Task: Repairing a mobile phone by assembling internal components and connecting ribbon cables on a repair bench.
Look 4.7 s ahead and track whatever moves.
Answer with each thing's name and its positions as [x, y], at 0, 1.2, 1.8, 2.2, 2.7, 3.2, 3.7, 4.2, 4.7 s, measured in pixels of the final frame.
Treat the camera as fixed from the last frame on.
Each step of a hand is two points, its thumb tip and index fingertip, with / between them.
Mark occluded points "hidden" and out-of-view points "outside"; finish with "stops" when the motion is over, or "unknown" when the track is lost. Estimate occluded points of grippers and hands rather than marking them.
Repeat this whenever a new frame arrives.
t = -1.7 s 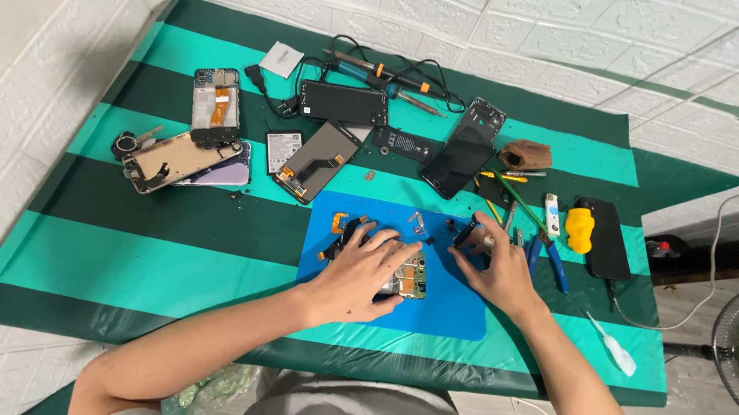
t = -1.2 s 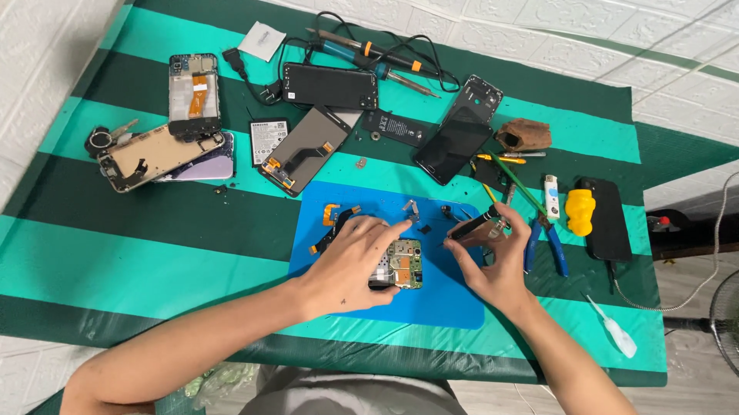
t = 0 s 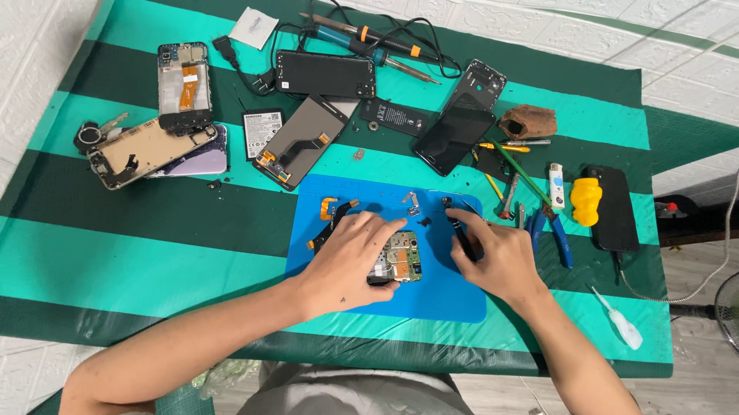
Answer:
black precision screwdriver: [464, 239] [477, 219] [466, 222] [467, 221] [468, 222] [467, 223] [466, 222] [464, 225] [472, 224]
left hand: [391, 281]/[404, 223] [397, 285]/[404, 217] [368, 219]/[374, 171] [364, 210]/[388, 166] [365, 207]/[384, 160] [369, 202]/[394, 161] [370, 191]/[391, 159] [366, 194]/[397, 163] [382, 217]/[405, 180]
right hand: [462, 236]/[449, 213] [465, 226]/[486, 196] [455, 236]/[468, 195] [459, 233]/[469, 191] [459, 234]/[468, 192] [461, 234]/[468, 193] [459, 233]/[466, 193] [460, 233]/[465, 195] [461, 236]/[492, 190]

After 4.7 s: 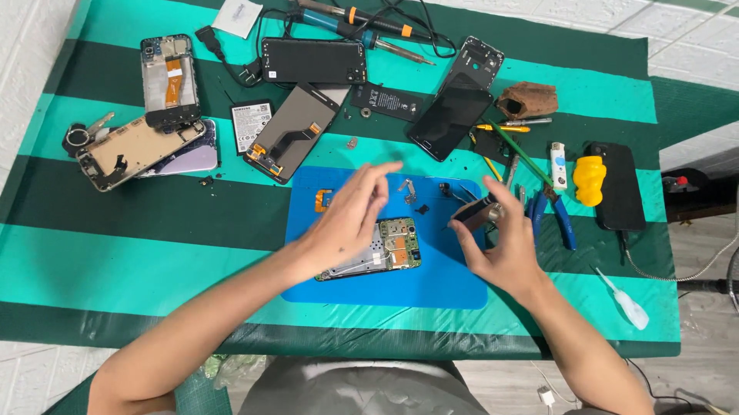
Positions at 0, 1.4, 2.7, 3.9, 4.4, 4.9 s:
black precision screwdriver: [470, 211] [442, 204] [437, 215] [435, 230] [442, 229] [436, 249]
left hand: [377, 208]/[399, 168] [393, 238]/[394, 198] [392, 244]/[393, 205] [390, 242]/[396, 210] [380, 240]/[391, 201] [391, 270]/[409, 212]
right hand: [459, 223]/[488, 175] [425, 220]/[470, 167] [420, 230]/[463, 182] [429, 243]/[471, 200] [430, 242]/[466, 191] [428, 258]/[432, 225]

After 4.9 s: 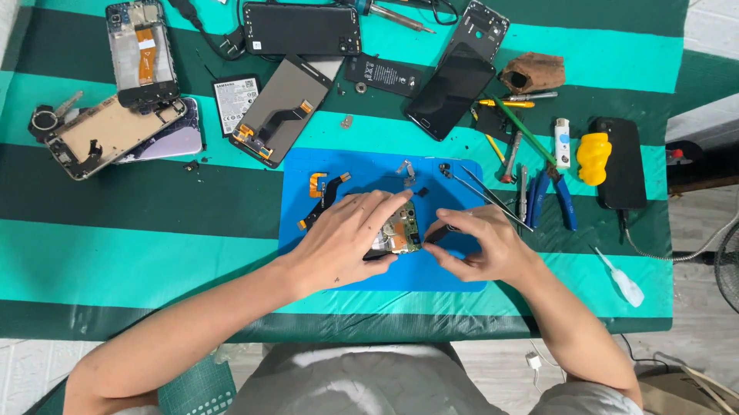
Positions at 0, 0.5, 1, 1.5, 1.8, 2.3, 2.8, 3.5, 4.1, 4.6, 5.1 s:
black precision screwdriver: [439, 233] [429, 240] [425, 238] [423, 239] stops
left hand: [391, 254]/[410, 194] [388, 254]/[400, 221] [388, 254]/[393, 230] [386, 254]/[393, 231] [387, 255]/[394, 230] [388, 251]/[394, 236] [388, 251]/[397, 235] [389, 250]/[395, 230] [376, 259]/[402, 209] stops
right hand: [429, 241]/[435, 209] [425, 244]/[425, 222] [421, 241]/[421, 220] [421, 240]/[420, 220] [421, 242]/[419, 225] [423, 243]/[416, 229] [419, 248]/[408, 234] [418, 245]/[412, 229] [417, 244]/[418, 226] [418, 241]/[409, 223] [416, 246]/[409, 230]

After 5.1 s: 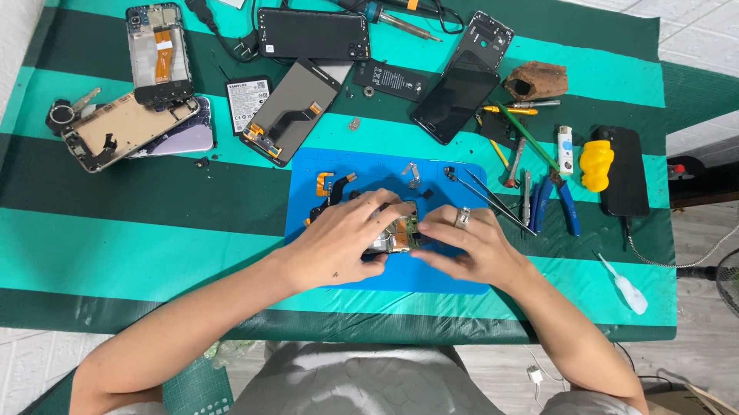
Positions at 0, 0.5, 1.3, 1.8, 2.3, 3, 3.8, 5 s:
black precision screwdriver: [426, 239] [430, 239] [431, 235] [441, 227] [468, 216] [460, 231] [456, 269] [456, 269]
small black phone camera module: [449, 171] [449, 171] [449, 171] [449, 171] [449, 171] [449, 171] [453, 171] [420, 235]
left hand: [381, 254]/[409, 213] [381, 255]/[406, 216] [381, 254]/[407, 216] [397, 248]/[399, 231] [391, 219]/[382, 222] [373, 166]/[371, 167] [401, 228]/[398, 219] [400, 253]/[392, 241]
right hand: [420, 245]/[415, 227] [423, 245]/[415, 226] [426, 238]/[416, 212] [436, 233]/[454, 199] [448, 221]/[482, 178] [457, 230]/[447, 200] [457, 175]/[453, 167] [425, 234]/[418, 240]

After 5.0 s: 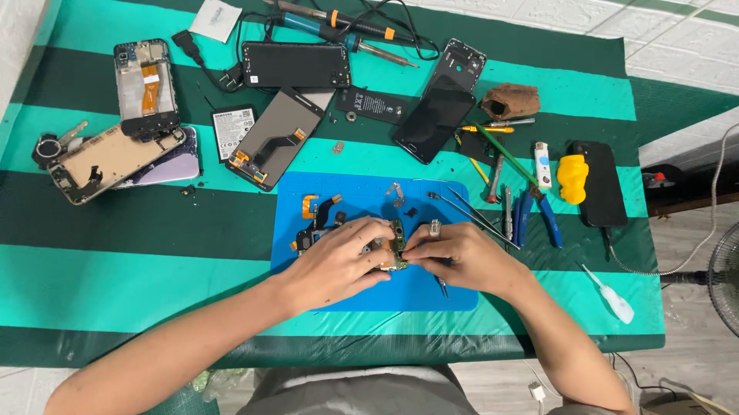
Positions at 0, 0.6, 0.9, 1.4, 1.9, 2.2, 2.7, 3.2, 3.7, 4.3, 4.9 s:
left hand: [387, 273]/[378, 260] [388, 271]/[379, 260] [389, 274]/[390, 262] [386, 273]/[395, 261] [389, 273]/[391, 261] [390, 273]/[395, 260] [391, 273]/[393, 260] [390, 273]/[392, 259] stops

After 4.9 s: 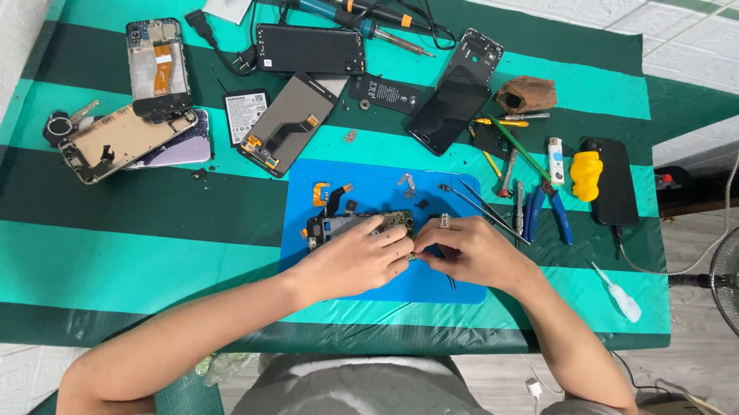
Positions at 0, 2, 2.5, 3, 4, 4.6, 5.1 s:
small black phone camera module: [413, 251] [430, 219] [428, 229] [428, 230] [416, 234] stops
left hand: [391, 263]/[399, 255] [329, 370]/[330, 396] unknown
right hand: [422, 247]/[419, 252] [435, 225]/[434, 216] [433, 237]/[432, 228] [432, 237]/[434, 228] [416, 236]/[419, 232] [415, 241]/[414, 226] [420, 237]/[413, 236]

